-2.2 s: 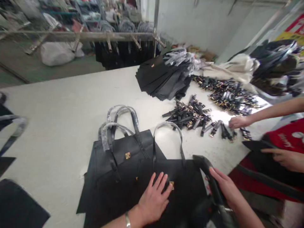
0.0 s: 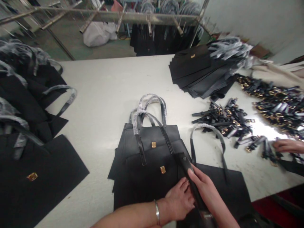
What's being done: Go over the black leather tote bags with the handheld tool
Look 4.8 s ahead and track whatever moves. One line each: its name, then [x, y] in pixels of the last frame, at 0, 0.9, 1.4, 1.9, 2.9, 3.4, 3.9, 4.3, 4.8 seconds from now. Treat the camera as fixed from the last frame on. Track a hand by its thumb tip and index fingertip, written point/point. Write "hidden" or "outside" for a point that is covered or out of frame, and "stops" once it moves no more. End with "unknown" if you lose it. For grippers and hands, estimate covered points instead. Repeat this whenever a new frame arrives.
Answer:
black handheld trimmer tool: [189, 176] [194, 193] [190, 184] [191, 177] [216, 191] [228, 207] [241, 224] [210, 208] [208, 204]
black leather tote panel with gold clasp: [216, 199] [224, 203] [224, 203] [224, 203] [229, 209] hidden [189, 207] [187, 201] [185, 195]
left hand: [193, 207]/[195, 195] [181, 165]/[179, 164] [183, 156]/[180, 158] [180, 186]/[178, 182] [184, 176]/[183, 163] [237, 195]/[225, 180] [189, 194]/[194, 188] [188, 196]/[191, 186] [189, 196]/[191, 186]
right hand: [190, 171]/[188, 165] [194, 191]/[192, 182] [193, 189]/[191, 181] [191, 177]/[188, 171] [221, 196]/[215, 182] unknown

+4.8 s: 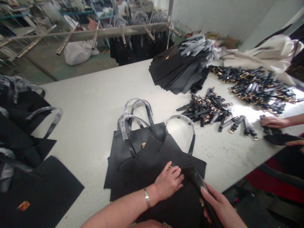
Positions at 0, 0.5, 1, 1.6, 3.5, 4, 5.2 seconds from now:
black handheld trimmer tool: [200, 189] [181, 178] [176, 173] [176, 155] hidden hidden [172, 176]
black leather tote panel with gold clasp: [169, 182] [174, 186] [172, 184] [171, 176] [106, 205] [42, 215] [75, 179]
black leather tote panel with gold clasp: [124, 175] [124, 175] [124, 175] [124, 175] [124, 175] [124, 175] [180, 183]
left hand: [183, 186]/[184, 176] [185, 199]/[184, 197] [181, 197]/[179, 192] [179, 196]/[181, 187] [129, 167]/[133, 160] [56, 176]/[51, 172] [163, 187]/[166, 176]
right hand: [200, 185]/[198, 179] [181, 178]/[180, 170] [173, 173]/[174, 166] [172, 149]/[174, 147] unknown

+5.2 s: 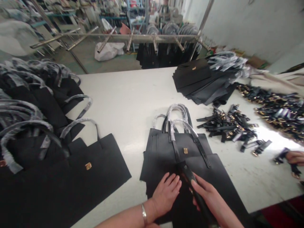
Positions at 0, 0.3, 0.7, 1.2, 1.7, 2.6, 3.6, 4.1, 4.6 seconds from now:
black handheld trimmer tool: [192, 184] [181, 185] [170, 176] [188, 174] outside outside hidden hidden [241, 207]
black leather tote panel with gold clasp: [202, 193] [198, 190] [201, 190] [204, 190] [199, 189] [199, 189] [195, 178] [290, 226] [197, 189]
left hand: [179, 193]/[182, 183] [179, 202]/[182, 192] unknown
right hand: [190, 177]/[188, 170] [181, 184]/[180, 175] [174, 183]/[171, 175] [187, 183]/[186, 168] outside outside unknown

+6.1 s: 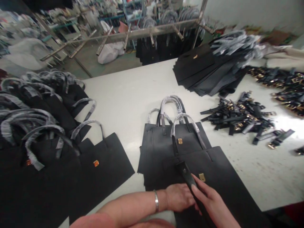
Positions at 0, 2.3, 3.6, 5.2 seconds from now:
black handheld trimmer tool: [191, 183] [248, 205] [255, 222] outside
black leather tote panel with gold clasp: [202, 187] [117, 165] stops
black leather tote panel with gold clasp: [173, 151] [173, 151] [173, 151] [190, 160]
left hand: [193, 207]/[194, 203] [199, 170]/[203, 158] [202, 174]/[208, 164] [212, 202]/[220, 200]
right hand: [192, 187]/[191, 178] [257, 214]/[252, 209] [262, 227]/[257, 218] outside

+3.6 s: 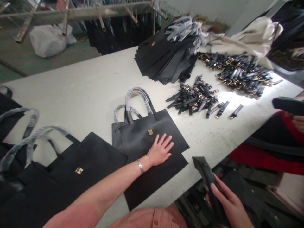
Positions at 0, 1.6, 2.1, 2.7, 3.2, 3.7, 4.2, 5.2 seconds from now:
black handheld trimmer tool: [208, 178] [213, 180] [216, 200] [211, 199] [199, 173] [186, 156] [201, 153] [190, 152]
black leather tote panel with gold clasp: [153, 144] [154, 148] [162, 167] [157, 165] [164, 175] [165, 174] [166, 173] [169, 170]
left hand: [172, 155]/[176, 145] [181, 175]/[187, 172] [184, 185]/[189, 172] [183, 180]/[186, 165] [192, 193]/[194, 176] [182, 185]/[185, 170] [181, 184]/[184, 170] [184, 183]/[187, 170]
right hand: [210, 181]/[211, 174] [218, 188]/[216, 180] [223, 205]/[220, 196] [218, 203]/[215, 194] [204, 180]/[203, 170] [184, 153]/[184, 149] [196, 148]/[197, 146] [188, 148]/[188, 146]

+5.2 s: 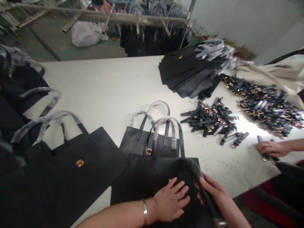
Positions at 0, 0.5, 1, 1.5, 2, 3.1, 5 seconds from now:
black handheld trimmer tool: [199, 181] [184, 184] [175, 181] [176, 178] [174, 179] [172, 177] [149, 172]
black leather tote panel with gold clasp: [169, 191] [176, 195] [180, 189] [192, 190] [195, 190] [195, 190] hidden
left hand: [185, 214]/[190, 199] [177, 202]/[181, 196] [166, 200]/[171, 190] [181, 197]/[180, 195] [179, 197]/[179, 197] [163, 188]/[166, 186] unknown
right hand: [199, 176]/[197, 171] [188, 191]/[187, 180] [175, 180]/[177, 173] [178, 186]/[181, 177] [173, 179]/[174, 172] [171, 176]/[173, 169] [143, 172]/[149, 163]

